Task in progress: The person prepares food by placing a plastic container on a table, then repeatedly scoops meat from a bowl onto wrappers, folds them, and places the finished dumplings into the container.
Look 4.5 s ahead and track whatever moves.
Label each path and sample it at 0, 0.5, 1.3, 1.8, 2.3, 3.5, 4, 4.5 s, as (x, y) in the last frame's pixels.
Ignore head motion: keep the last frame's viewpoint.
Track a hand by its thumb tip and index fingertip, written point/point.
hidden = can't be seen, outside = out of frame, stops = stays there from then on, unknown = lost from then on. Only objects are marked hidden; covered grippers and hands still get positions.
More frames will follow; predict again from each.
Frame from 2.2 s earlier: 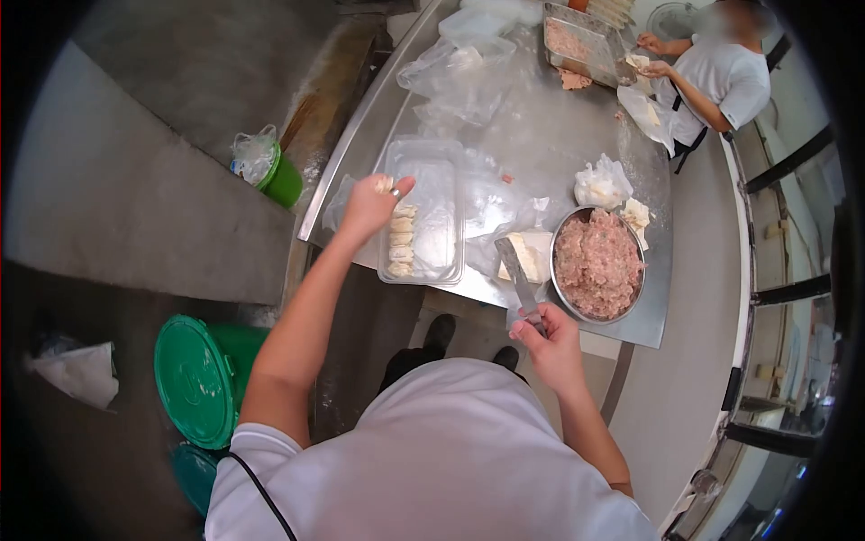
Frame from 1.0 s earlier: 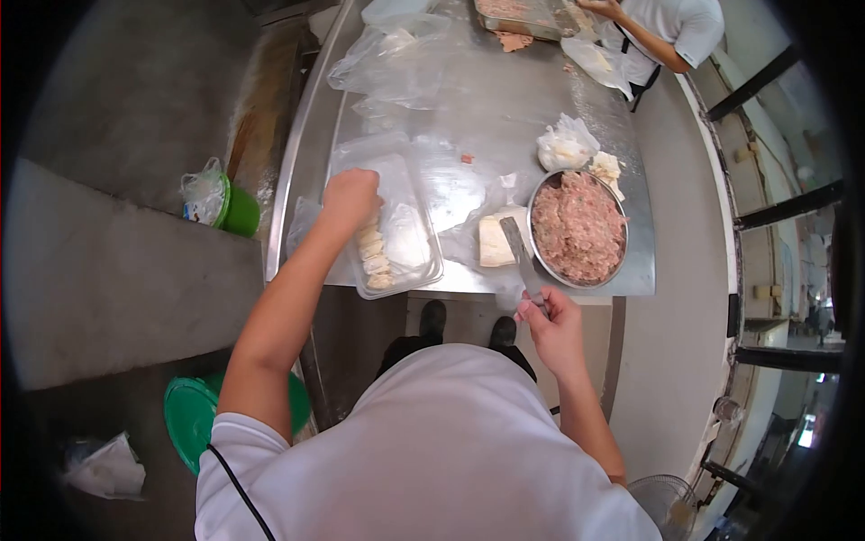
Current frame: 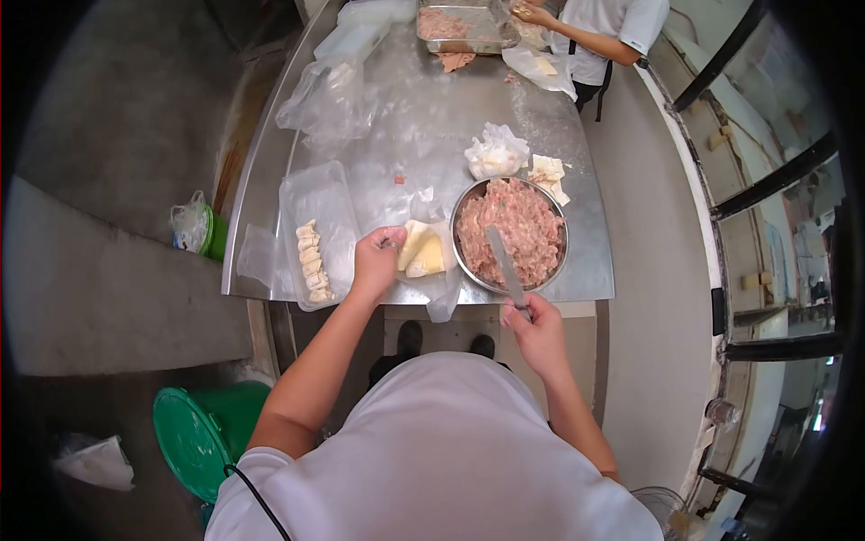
flat metal spreading knife: (508, 270) (435, 218) (425, 233) (426, 228) (436, 225) (488, 243) (513, 278) (516, 286)
square dumpling wrapper: (416, 243) (427, 275) (413, 284) (416, 270) (420, 264) (374, 267) (427, 279) (423, 279)
left hand: (403, 232)/(408, 235) (419, 257)/(429, 260) (403, 266)/(415, 272) (406, 265)/(416, 268) (413, 270)/(416, 266) (352, 249)/(372, 244) (408, 255)/(431, 253) (404, 258)/(425, 254)
right hand: (505, 307)/(506, 304) (434, 263)/(436, 263) (414, 274)/(411, 276) (415, 274)/(416, 272) (422, 271)/(427, 275) (509, 268)/(502, 256) (527, 299)/(522, 287) (532, 298)/(526, 289)

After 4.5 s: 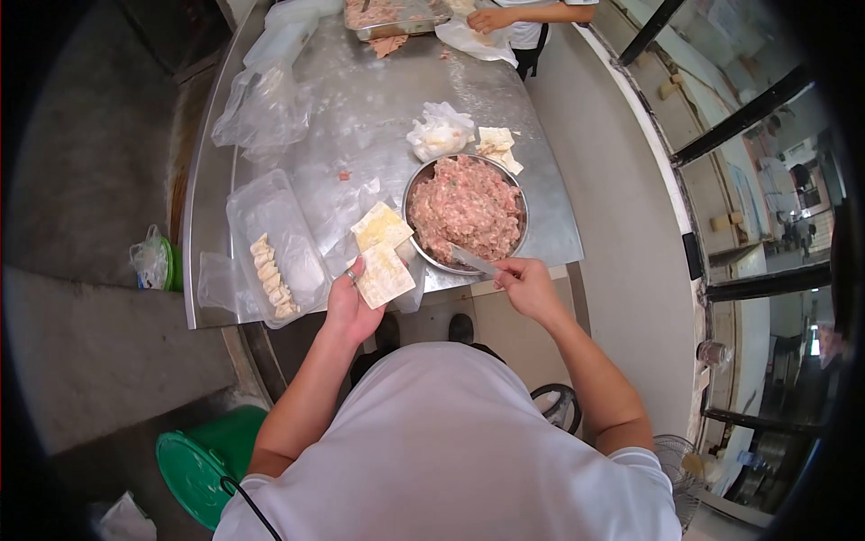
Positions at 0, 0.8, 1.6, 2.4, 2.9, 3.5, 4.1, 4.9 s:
flat metal spreading knife: (480, 265) (430, 258) (415, 265) (419, 274) (334, 252) (344, 254) (362, 256) (477, 253)
square dumpling wrapper: (383, 276) (397, 253) (389, 249) (351, 280) (339, 299) (234, 204) (255, 235) (254, 236)
left hand: (360, 258)/(381, 249) (369, 234)/(393, 225) (353, 224)/(386, 219) (378, 296)/(363, 282) (364, 310)/(351, 304) (246, 205)/(238, 212) (242, 231)/(244, 227) (391, 237)/(387, 231)
right hand: (499, 275)/(491, 266) (475, 289)/(455, 267) (460, 292)/(438, 273) (480, 288)/(457, 269) (348, 294)/(347, 285) (346, 299)/(349, 291) (364, 303)/(367, 296) (493, 285)/(487, 280)

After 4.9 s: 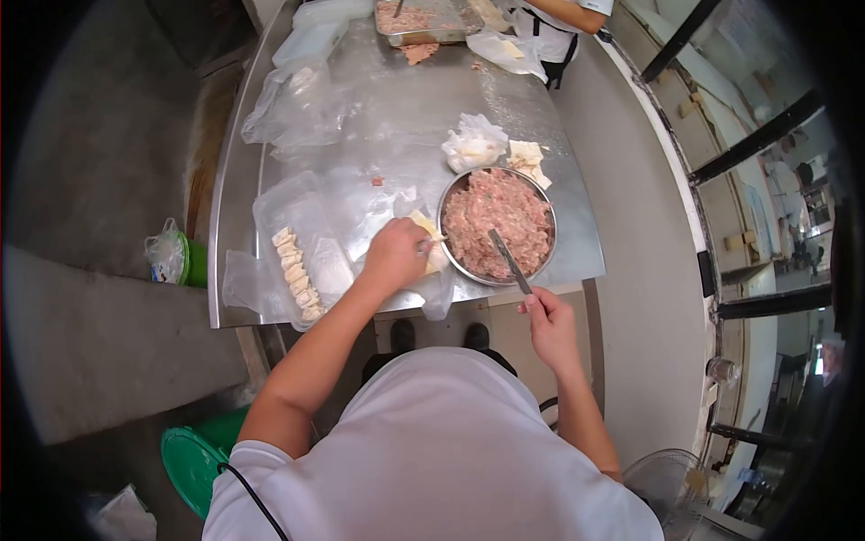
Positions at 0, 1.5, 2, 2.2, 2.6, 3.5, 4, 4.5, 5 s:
flat metal spreading knife: (512, 266) (500, 277) (507, 280) (507, 285) (478, 280) (451, 269) (417, 289) (422, 265) (399, 235)
square dumpling wrapper: (428, 234) (419, 261) (421, 265) (419, 265) (434, 257) (416, 246) (372, 275) (378, 286) (340, 281)
left hand: (428, 246)/(424, 240) (396, 244)/(414, 238) (399, 246)/(415, 240) (397, 247)/(414, 240) (407, 244)/(428, 233) (365, 225)/(417, 225) (396, 295)/(385, 276) (418, 288)/(406, 292) (367, 271)/(370, 288)
right hand: (527, 298)/(520, 293) (527, 293)/(518, 284) (534, 295)/(528, 291) (528, 296)/(519, 288) (511, 315)/(497, 290) (481, 301)/(467, 278) (463, 306)/(435, 291) (441, 308)/(438, 298) (406, 277)/(406, 284)

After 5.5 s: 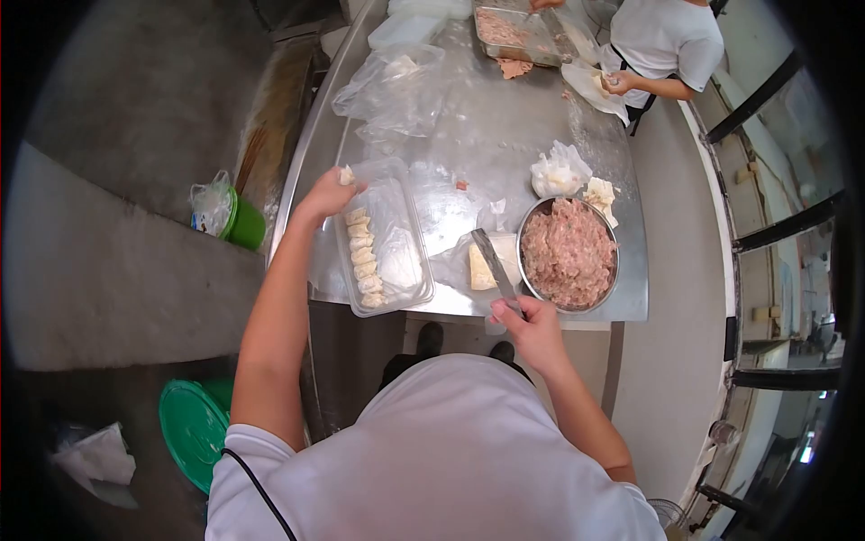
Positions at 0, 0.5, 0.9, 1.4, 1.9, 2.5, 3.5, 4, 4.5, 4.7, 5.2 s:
flat metal spreading knife: (496, 269) (497, 278) (527, 277) (555, 290) (561, 292) (553, 296) (565, 297) (560, 308) (549, 298) (540, 280) (527, 286)
square dumpling wrapper: (346, 176) (350, 207) stops
square dumpling wrapper: hidden hidden hidden hidden (506, 275) (502, 269) (488, 265) (483, 269) (509, 265) (502, 266) (502, 257)
left hand: (364, 180)/(351, 190) (345, 202)/(342, 194) (394, 205)/(390, 199) (502, 284)/(501, 273) (507, 287)/(507, 273) (498, 280)/(494, 277) (472, 253)/(486, 247) (467, 246)/(489, 245) (485, 246)/(513, 243) (480, 239)/(509, 240) (473, 229)/(506, 235)
right hand: (496, 306)/(493, 312) (494, 314)/(491, 317) (519, 309)/(514, 321) (548, 321)/(542, 333) (559, 320)/(554, 333) (550, 322)/(547, 329) (575, 315)/(569, 291) (573, 322)/(565, 309) (570, 334)/(563, 307) (566, 328)/(560, 299) (554, 321)/(543, 295)

